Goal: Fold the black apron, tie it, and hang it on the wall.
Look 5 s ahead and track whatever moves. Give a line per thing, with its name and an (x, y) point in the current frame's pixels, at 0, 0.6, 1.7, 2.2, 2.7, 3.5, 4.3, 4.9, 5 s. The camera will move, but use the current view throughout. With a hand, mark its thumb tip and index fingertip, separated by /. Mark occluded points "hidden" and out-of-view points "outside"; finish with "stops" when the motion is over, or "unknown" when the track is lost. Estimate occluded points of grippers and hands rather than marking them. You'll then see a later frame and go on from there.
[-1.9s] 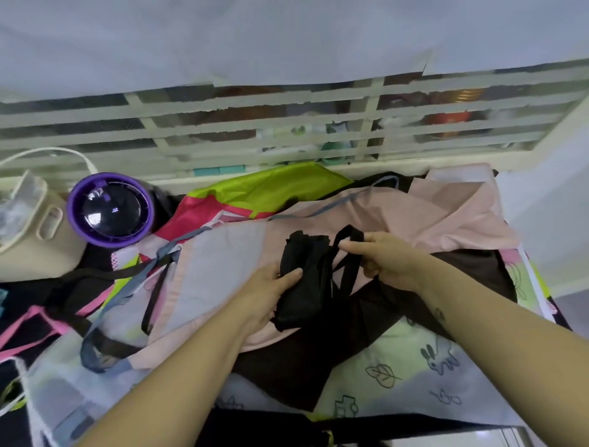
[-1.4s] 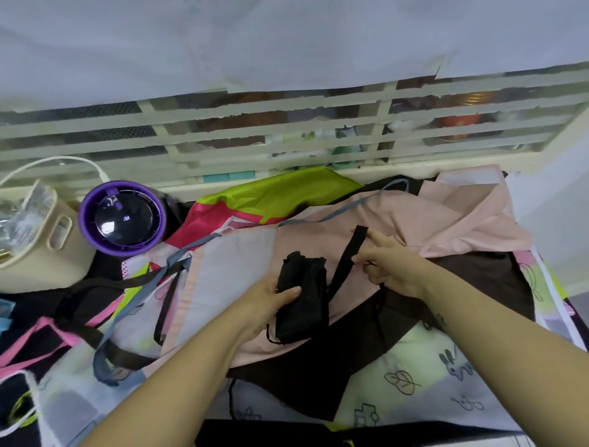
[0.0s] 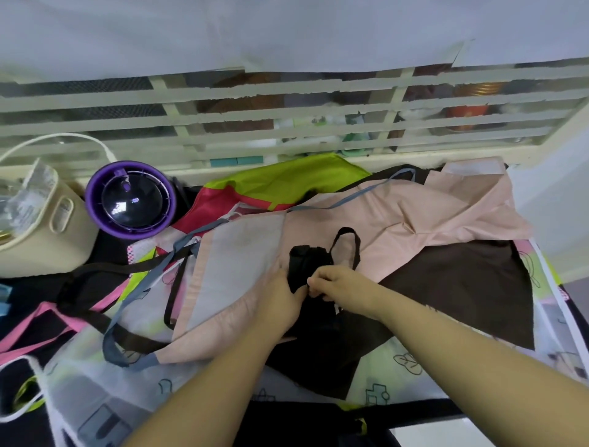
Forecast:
black apron: (313, 293) (307, 294) (314, 298) (317, 296) (317, 293) (323, 288) (324, 285) stops
left hand: (305, 281)/(302, 274) (315, 262)/(314, 284) (322, 278)/(332, 282) (323, 259)/(337, 274) (322, 256)/(336, 277) (330, 276)/(336, 286) (295, 275)/(303, 273) (313, 257)/(323, 279) (315, 255)/(329, 275)
right hand: (305, 278)/(307, 294) (297, 302)/(299, 305) (327, 274)/(320, 263) (347, 256)/(338, 263) (322, 311)/(325, 331) (335, 266)/(326, 267) (392, 267)/(389, 267) (362, 268)/(362, 273) (365, 264)/(352, 272)

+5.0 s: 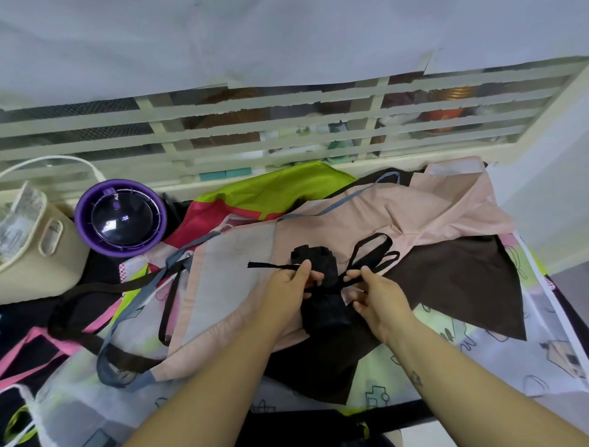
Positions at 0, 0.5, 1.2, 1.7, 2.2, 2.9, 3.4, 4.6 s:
black apron: (322, 290) (319, 290) (324, 290) (323, 293) (321, 290) (321, 289) (315, 293) (318, 217)
left hand: (307, 261)/(322, 280) (299, 266)/(310, 281) (324, 277)/(323, 286) (322, 288)/(323, 274) (310, 282)/(317, 279) (320, 284)/(319, 290) (291, 292)/(278, 309) (318, 240)/(327, 222)
right hand: (357, 267)/(345, 275) (343, 274)/(350, 299) (336, 262)/(321, 257) (325, 284)/(321, 280) (324, 285)/(317, 283) (324, 286)/(319, 287) (347, 288)/(350, 294) (432, 170)/(419, 170)

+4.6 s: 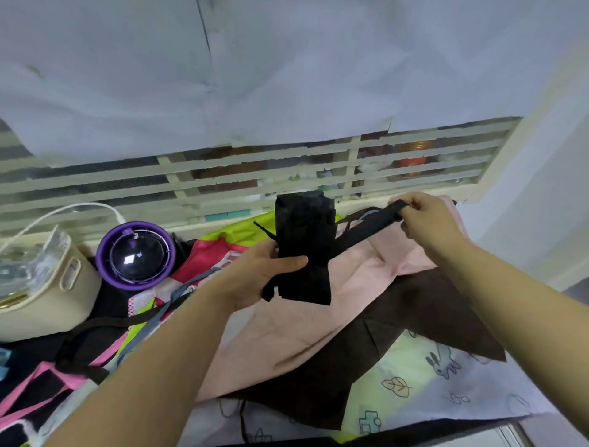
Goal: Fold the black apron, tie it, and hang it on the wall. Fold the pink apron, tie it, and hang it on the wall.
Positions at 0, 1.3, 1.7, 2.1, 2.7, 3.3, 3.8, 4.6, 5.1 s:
black apron: (305, 245) outside hidden hidden hidden hidden hidden hidden hidden
pink apron with blue straps: (336, 300) (336, 300) (336, 300) (336, 300) (336, 300) (336, 300) (336, 300) (357, 290) (346, 409)

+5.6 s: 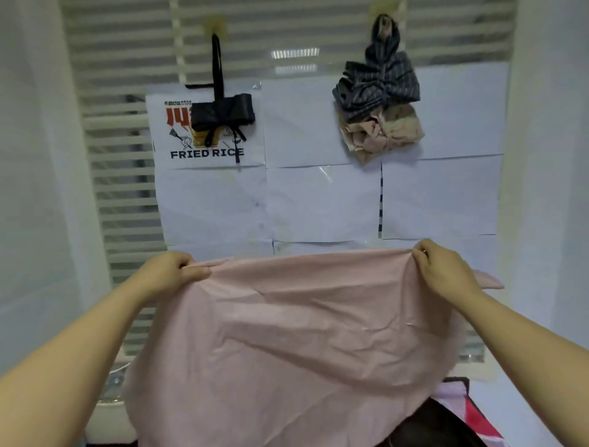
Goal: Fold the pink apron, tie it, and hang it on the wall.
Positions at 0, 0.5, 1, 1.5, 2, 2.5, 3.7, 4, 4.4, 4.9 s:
pink apron with blue straps: (299, 346) (274, 382) (225, 434) (232, 413) (277, 375) (292, 364) (286, 340) (315, 320) (254, 274) (306, 361)
left hand: (209, 269)/(189, 278) (165, 299)/(163, 314) (138, 344)/(148, 350) (122, 316)/(134, 321) (193, 344)/(221, 293) (173, 266)/(179, 253) (195, 242)/(200, 246) (217, 219)/(228, 218) (202, 109)/(210, 98) (289, 274)/(283, 282)
right hand: (420, 249)/(418, 257) (426, 295)/(419, 303) (392, 342)/(385, 345) (327, 335)/(338, 334) (426, 279)/(432, 299) (405, 289)/(419, 288) (273, 259)/(291, 256) (332, 227)/(353, 223) (359, 207)/(372, 193) (387, 307)/(389, 304)

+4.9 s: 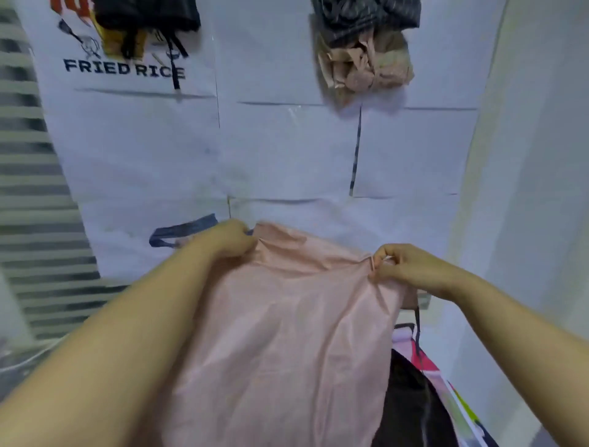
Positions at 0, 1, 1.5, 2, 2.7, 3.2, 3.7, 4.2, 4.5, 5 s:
pink apron with blue straps: (281, 341) outside (257, 410) (160, 409) (149, 421) (159, 417) (171, 407) (200, 392) (221, 413) (211, 405)
left hand: (254, 238)/(245, 248) outside (105, 308)/(112, 324) outside outside outside outside outside (1, 338)/(12, 363) outside
right hand: (371, 275)/(375, 272) (381, 366)/(373, 369) (384, 280)/(410, 300) (398, 250)/(383, 253) (354, 269)/(363, 273) (351, 255)/(360, 262) (382, 256)/(365, 255) (406, 256)/(384, 251) (390, 242)/(394, 244) (384, 258)/(373, 251)

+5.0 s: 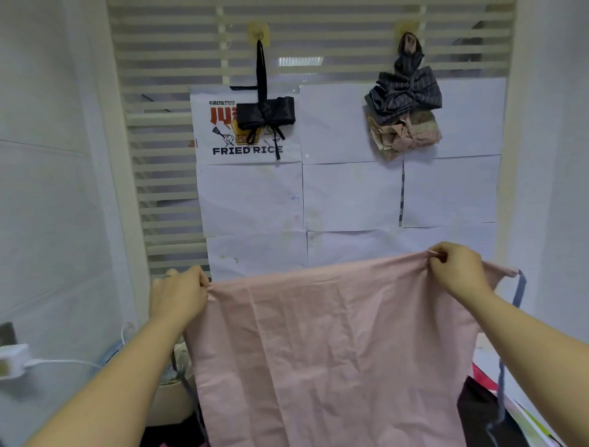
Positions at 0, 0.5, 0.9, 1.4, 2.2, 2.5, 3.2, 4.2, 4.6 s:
pink apron with blue straps: (331, 355) (338, 347) (369, 351) (391, 305) outside outside (370, 440) (371, 424) (377, 435)
left hand: (197, 282)/(203, 280) (221, 285)/(231, 284) (255, 283)/(254, 294) (283, 326)/(281, 315) outside outside/(302, 446) (319, 370)/(321, 372) (333, 356)/(334, 341) (342, 407)/(344, 399)
right hand: (437, 260)/(428, 256) (449, 247)/(449, 253) (458, 283)/(451, 289) (504, 322)/(484, 304) outside outside/(446, 446) (394, 379)/(402, 381) (396, 356)/(396, 344) outside/(375, 442)

